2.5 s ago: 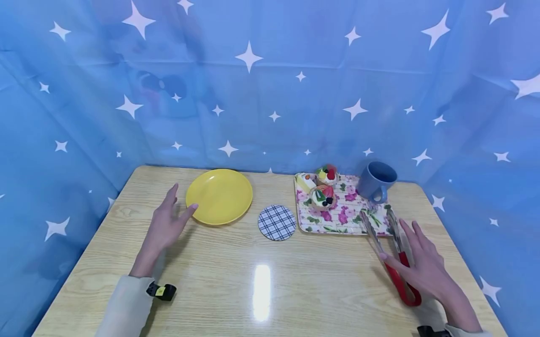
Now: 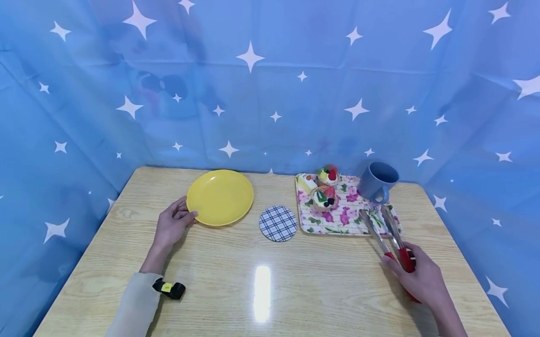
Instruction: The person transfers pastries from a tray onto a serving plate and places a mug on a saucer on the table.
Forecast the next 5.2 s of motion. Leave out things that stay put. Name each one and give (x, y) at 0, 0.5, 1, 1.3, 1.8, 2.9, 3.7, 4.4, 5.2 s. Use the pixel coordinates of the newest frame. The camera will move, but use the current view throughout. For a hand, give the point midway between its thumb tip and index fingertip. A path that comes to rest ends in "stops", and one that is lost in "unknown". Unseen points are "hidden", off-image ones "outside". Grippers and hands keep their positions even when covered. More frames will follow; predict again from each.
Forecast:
metal tongs with red handles: (392, 251) (388, 244) (383, 237) (377, 232) (367, 228) (347, 218) (342, 215) stops
right hand: (402, 250) (399, 247) (391, 242) (385, 240) (377, 236) (360, 226) (352, 223) (352, 224) (350, 220)

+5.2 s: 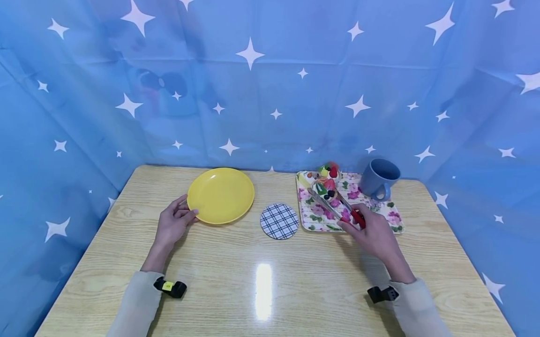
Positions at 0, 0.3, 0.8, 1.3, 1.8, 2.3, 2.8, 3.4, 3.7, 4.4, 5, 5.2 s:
metal tongs with red handles: (343, 209) (338, 208) (331, 208) (327, 206) (320, 203) (314, 202) (308, 200) (298, 196) (291, 196) (281, 193) (270, 189) (266, 188)
fruit tart with pink and green topping: (324, 189) (320, 188) (314, 187) (310, 185) (305, 182) (297, 182) (292, 180) (281, 177) (275, 177) (264, 175) (254, 173) (249, 173)
right hand: (351, 218) (347, 216) (340, 215) (337, 213) (332, 210) (325, 208) (319, 206) (309, 203) (303, 201) (292, 198) (280, 195) (277, 194)

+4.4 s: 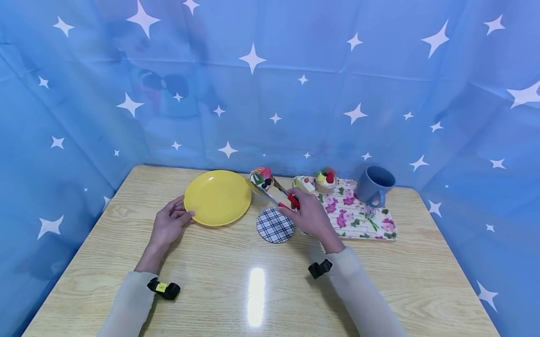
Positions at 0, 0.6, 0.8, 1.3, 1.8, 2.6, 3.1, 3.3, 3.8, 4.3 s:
metal tongs with red handles: (278, 197) (267, 193) (263, 192) (254, 191) (247, 191) (247, 192) (249, 193) (252, 194) (257, 196) (262, 199)
fruit tart with pink and green topping: (262, 178) (251, 176) (247, 176) (239, 177) (233, 178) stops
right hand: (288, 202) (277, 199) (274, 198) (265, 197) (258, 196) (257, 198) (260, 200) (263, 201) (267, 204) (272, 206)

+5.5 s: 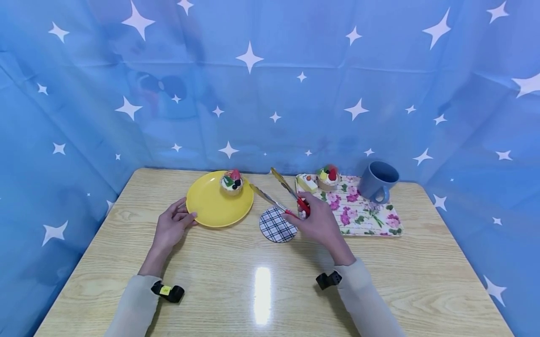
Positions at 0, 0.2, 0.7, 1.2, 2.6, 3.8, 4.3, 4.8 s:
metal tongs with red handles: (286, 200) (292, 199) (305, 197) (313, 196) (322, 201) (321, 201) (319, 200) (314, 198)
right hand: (296, 206) (301, 205) (313, 202) (321, 201) (332, 207) (332, 207) (329, 208) (324, 208)

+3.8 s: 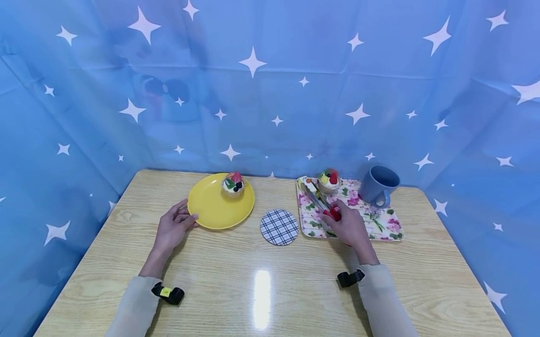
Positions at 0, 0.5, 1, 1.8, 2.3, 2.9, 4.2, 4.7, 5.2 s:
metal tongs with red handles: (321, 204) (320, 203) (314, 201) (305, 205) (299, 207) (293, 206) (286, 207) (284, 206) (281, 206)
pale yellow cake slice: (309, 186) (305, 184) (299, 183) (289, 185) (282, 187) (275, 188) (268, 190) stops
right hand: (333, 211) (330, 211) (325, 212) (315, 214) (310, 216) (303, 217) (299, 216) (297, 217) (293, 218)

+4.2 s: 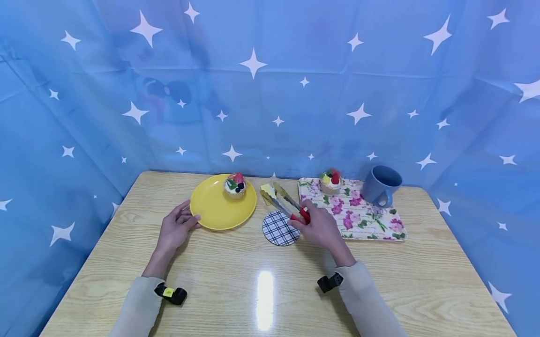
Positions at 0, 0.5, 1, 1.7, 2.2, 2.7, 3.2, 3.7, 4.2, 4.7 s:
metal tongs with red handles: (288, 207) (285, 206) (283, 206) (282, 204) (278, 201) (268, 200) (256, 198) (244, 199) (236, 200) (227, 203)
pale yellow cake slice: (269, 191) (269, 191) (266, 192) (264, 188) (258, 184) (246, 182) (234, 182) (223, 183) (215, 183) (208, 190)
right hand: (301, 217) (299, 218) (295, 218) (295, 215) (291, 212) (282, 210) (269, 210) (258, 210) (250, 209) (241, 213)

